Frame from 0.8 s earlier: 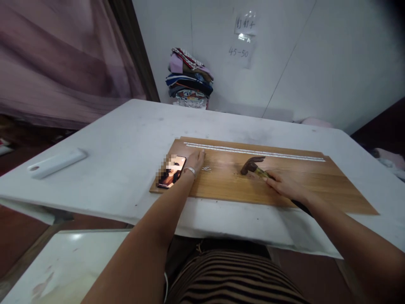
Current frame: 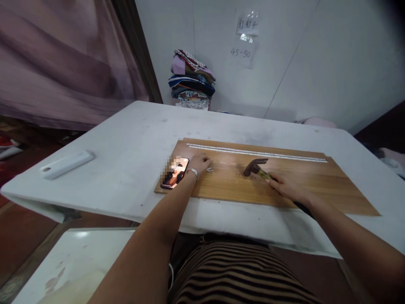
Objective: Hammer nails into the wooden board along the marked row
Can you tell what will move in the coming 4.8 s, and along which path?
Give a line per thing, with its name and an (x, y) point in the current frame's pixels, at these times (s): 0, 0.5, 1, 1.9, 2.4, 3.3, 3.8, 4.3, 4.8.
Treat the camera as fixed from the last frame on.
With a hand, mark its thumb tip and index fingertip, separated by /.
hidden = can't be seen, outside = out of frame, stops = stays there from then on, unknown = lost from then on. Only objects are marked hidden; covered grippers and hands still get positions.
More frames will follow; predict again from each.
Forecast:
small metal nail: hidden hidden hidden hidden hidden (230, 167) (232, 175) hidden hidden
left hand: (208, 161)/(210, 163) (208, 160)/(210, 163) (211, 163)/(210, 166) (207, 169)/(208, 166) (207, 161)/(208, 161) (229, 169)/(230, 169) (229, 179)/(231, 179) stops

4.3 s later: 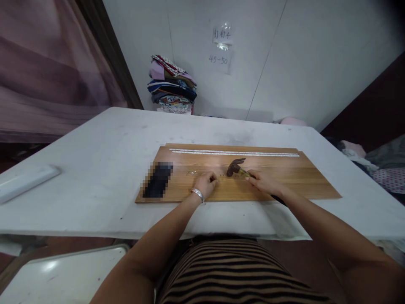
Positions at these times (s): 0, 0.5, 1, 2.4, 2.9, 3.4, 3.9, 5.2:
claw hammer: (246, 174) (246, 174) (245, 174) (258, 173) (260, 173) (259, 174) (255, 174) (249, 174)
left hand: (215, 181)/(216, 182) (216, 183)/(218, 184) (217, 183)/(218, 185) (229, 172)/(231, 174) (229, 173)/(231, 174) (230, 174)/(231, 176) (221, 168)/(223, 165) (214, 169)/(214, 168)
right hand: (246, 178)/(246, 182) (245, 178)/(246, 181) (245, 178)/(245, 181) (256, 176)/(258, 179) (257, 177)/(261, 181) (256, 177)/(260, 181) (252, 177)/(257, 181) (248, 176)/(253, 180)

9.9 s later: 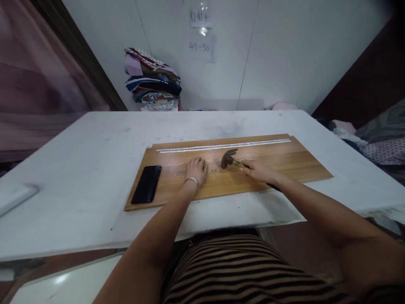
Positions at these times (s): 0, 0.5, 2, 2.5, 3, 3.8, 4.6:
claw hammer: (240, 165) (240, 165) (205, 164) (213, 165) stops
left hand: (205, 166)/(206, 163) (205, 166)/(205, 163) (213, 157)/(210, 166) (217, 165)/(215, 173) stops
right hand: (240, 169)/(240, 172) (239, 169)/(238, 172) (266, 150)/(268, 149) stops

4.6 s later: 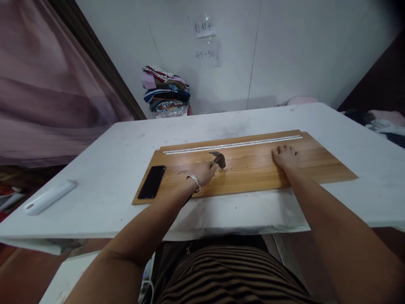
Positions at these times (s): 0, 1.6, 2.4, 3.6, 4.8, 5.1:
right hand: (275, 149)/(277, 151) (249, 158)/(247, 154) (252, 156)/(249, 154) stops

